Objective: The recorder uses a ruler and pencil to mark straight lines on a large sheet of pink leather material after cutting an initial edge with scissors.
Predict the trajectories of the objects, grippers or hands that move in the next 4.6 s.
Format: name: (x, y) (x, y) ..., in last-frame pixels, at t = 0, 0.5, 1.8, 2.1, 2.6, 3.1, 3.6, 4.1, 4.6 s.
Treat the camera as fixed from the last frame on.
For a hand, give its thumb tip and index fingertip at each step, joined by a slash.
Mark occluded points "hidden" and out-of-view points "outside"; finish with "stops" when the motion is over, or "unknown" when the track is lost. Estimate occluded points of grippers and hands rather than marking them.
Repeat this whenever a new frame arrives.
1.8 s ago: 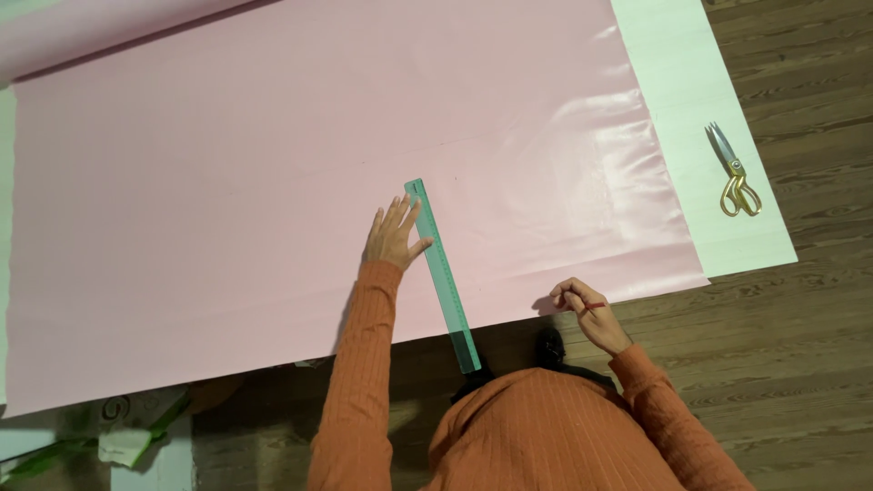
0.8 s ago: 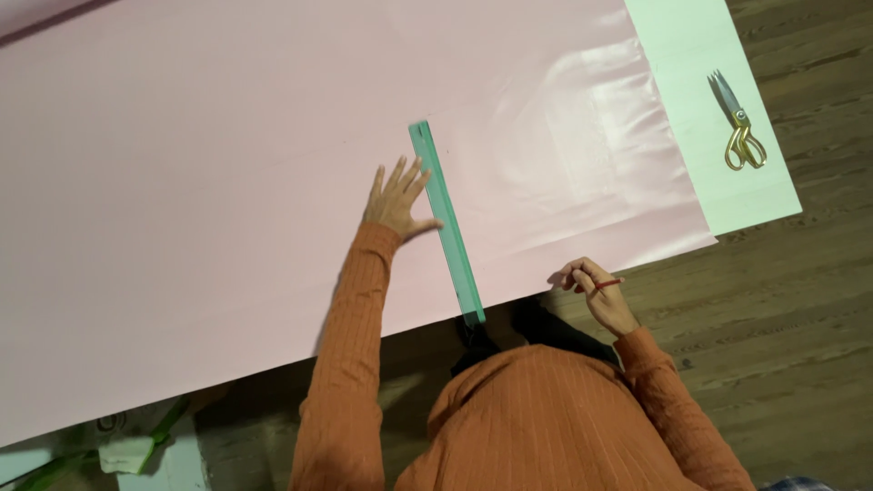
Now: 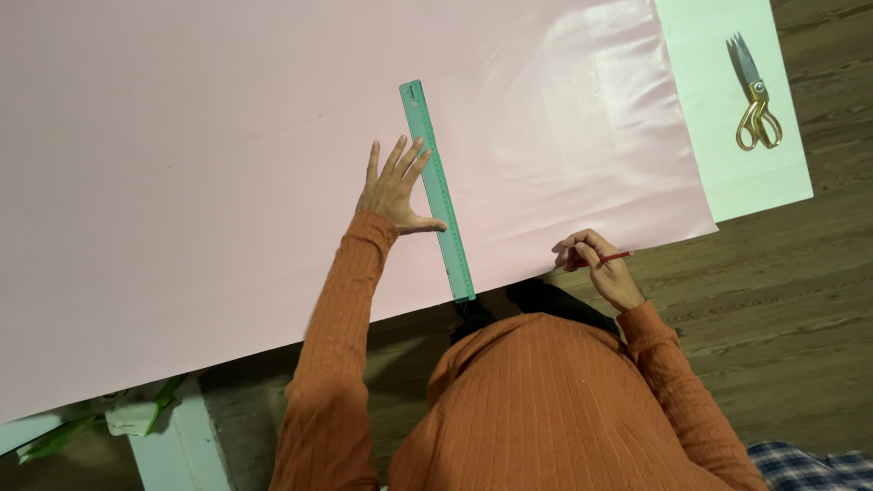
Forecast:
green plastic ruler: (438, 191) (437, 188) (436, 189) (439, 191) (433, 196) (438, 195) (447, 184) (450, 184) (449, 176)
red pencil: (602, 259) (598, 256) (602, 223) (506, 168) (448, 104) (453, 130) (528, 303) (513, 272) (562, 329)
left hand: (446, 237)/(429, 149) (448, 235)/(427, 148) (448, 235)/(427, 150) (449, 234)/(428, 153) (446, 237)/(424, 156) (450, 237)/(429, 157) (458, 230)/(439, 147) stops
right hand: (578, 241)/(567, 248) (576, 238)/(563, 244) (574, 209)/(566, 232) (485, 163)/(490, 159) (434, 96)/(440, 98) (442, 120)/(454, 126) (514, 305)/(523, 302) (498, 266)/(505, 264) (543, 328)/(552, 324)

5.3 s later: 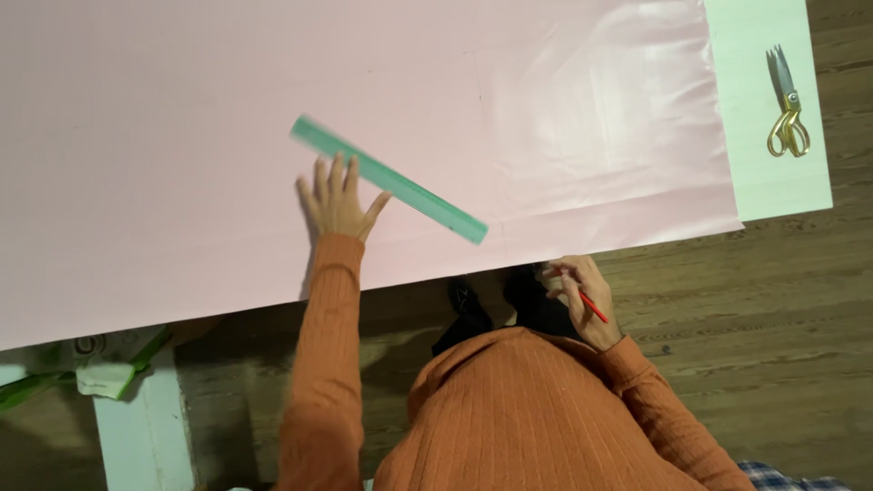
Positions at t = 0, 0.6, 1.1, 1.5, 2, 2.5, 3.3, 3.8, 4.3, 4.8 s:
green plastic ruler: (389, 179) (407, 186) (401, 162) (405, 157) (408, 151) (402, 146) (403, 140) (457, 130) (474, 118) (477, 121)
red pencil: (584, 297) (537, 209) (539, 176) (542, 174) (547, 162) (540, 160) (541, 154) (426, 124) (393, 106) (391, 107)
left hand: (395, 196)/(354, 155) (397, 243)/(365, 205) (380, 233)/(355, 185) (384, 233)/(356, 180) (383, 233)/(353, 179) (377, 228)/(346, 175) (380, 225)/(347, 170) (432, 206)/(400, 157) (443, 209)/(421, 161) (446, 210)/(422, 164)
right hand: (563, 273)/(554, 266) (528, 209)/(509, 184) (512, 170)/(515, 137) (516, 167)/(520, 131) (518, 158)/(522, 125) (512, 156)/(517, 121) (512, 150)/(521, 111) (409, 123)/(412, 116) (370, 121)/(384, 113) (368, 119)/(382, 115)

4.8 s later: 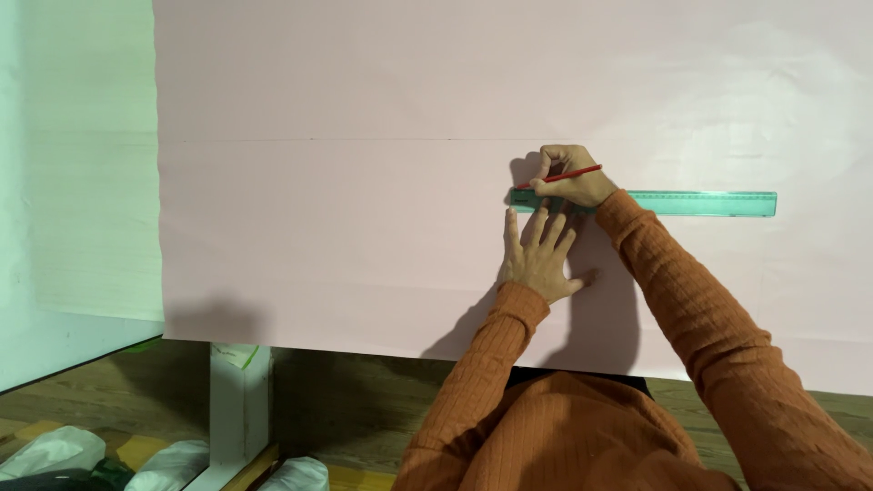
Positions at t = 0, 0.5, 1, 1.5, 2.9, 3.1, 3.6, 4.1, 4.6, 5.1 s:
green plastic ruler: (642, 203) (643, 202) (638, 201) (633, 201) (635, 200) (634, 199) (632, 202) (633, 203) (634, 207) (622, 223)
red pencil: (559, 176) (558, 176) (594, 143) (595, 142) (548, 176) (549, 176) (550, 177) (551, 177) (572, 165) (734, 266)
left hand: (586, 283)/(569, 230) (585, 283)/(569, 229) (590, 279)/(573, 210) (593, 274)/(570, 209) (599, 272)/(562, 220) (599, 271)/(562, 220) (597, 273)/(563, 220) (598, 274)/(564, 220) (588, 271)/(566, 221) (579, 288)/(563, 232)
right hand: (532, 182)/(547, 182) (531, 182)/(546, 179) (567, 135)/(586, 140) (569, 133)/(589, 139) (516, 186)/(530, 181) (517, 186)/(532, 180) (518, 185)/(534, 181) (519, 186)/(535, 182) (540, 164)/(549, 163) (730, 258)/(723, 245)

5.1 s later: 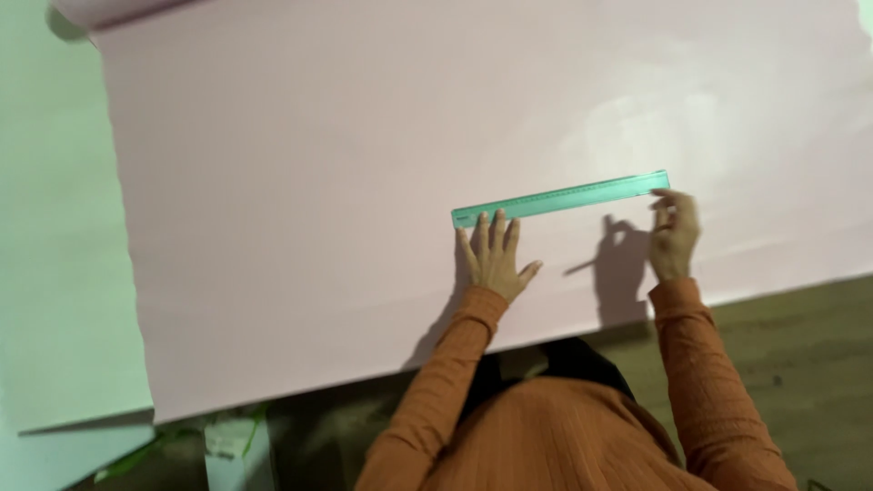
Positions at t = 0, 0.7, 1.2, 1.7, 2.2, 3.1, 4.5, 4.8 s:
green plastic ruler: (561, 199) (584, 290) (592, 283) (595, 283) (594, 281) (625, 278) (645, 261) (643, 262)
red pencil: (664, 211) (714, 293) (718, 295) (728, 299) (724, 296) (578, 273) (578, 253) (585, 238)
left hand: (541, 266)/(514, 220) (570, 345)/(538, 304) (570, 340)/(543, 300) (570, 340)/(538, 300) (575, 344)/(540, 299) (595, 349)/(565, 309) (588, 339)/(586, 299) (590, 336)/(588, 295)
right hand: (659, 206)/(650, 197) (685, 288)/(698, 265) (694, 284)/(705, 262) (704, 285)/(712, 262) (700, 284)/(709, 259) (555, 280)/(557, 274) (549, 267)/(563, 263) (554, 245)/(568, 242)

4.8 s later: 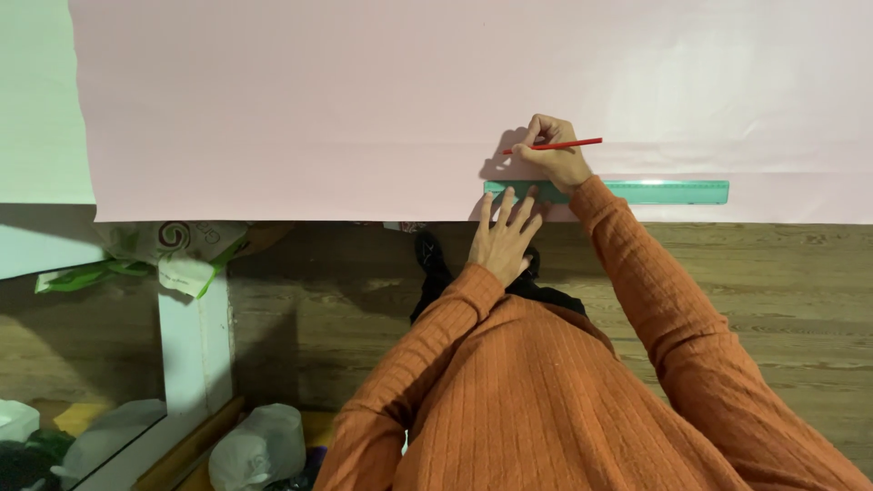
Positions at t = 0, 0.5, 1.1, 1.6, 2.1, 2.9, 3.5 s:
red pencil: (552, 146) (570, 131) (566, 131) (540, 162) (535, 170) stops
right hand: (516, 147)/(532, 146) (532, 127)/(549, 130) (530, 126)/(551, 129) (506, 168)/(522, 164) (500, 176)/(517, 173) stops

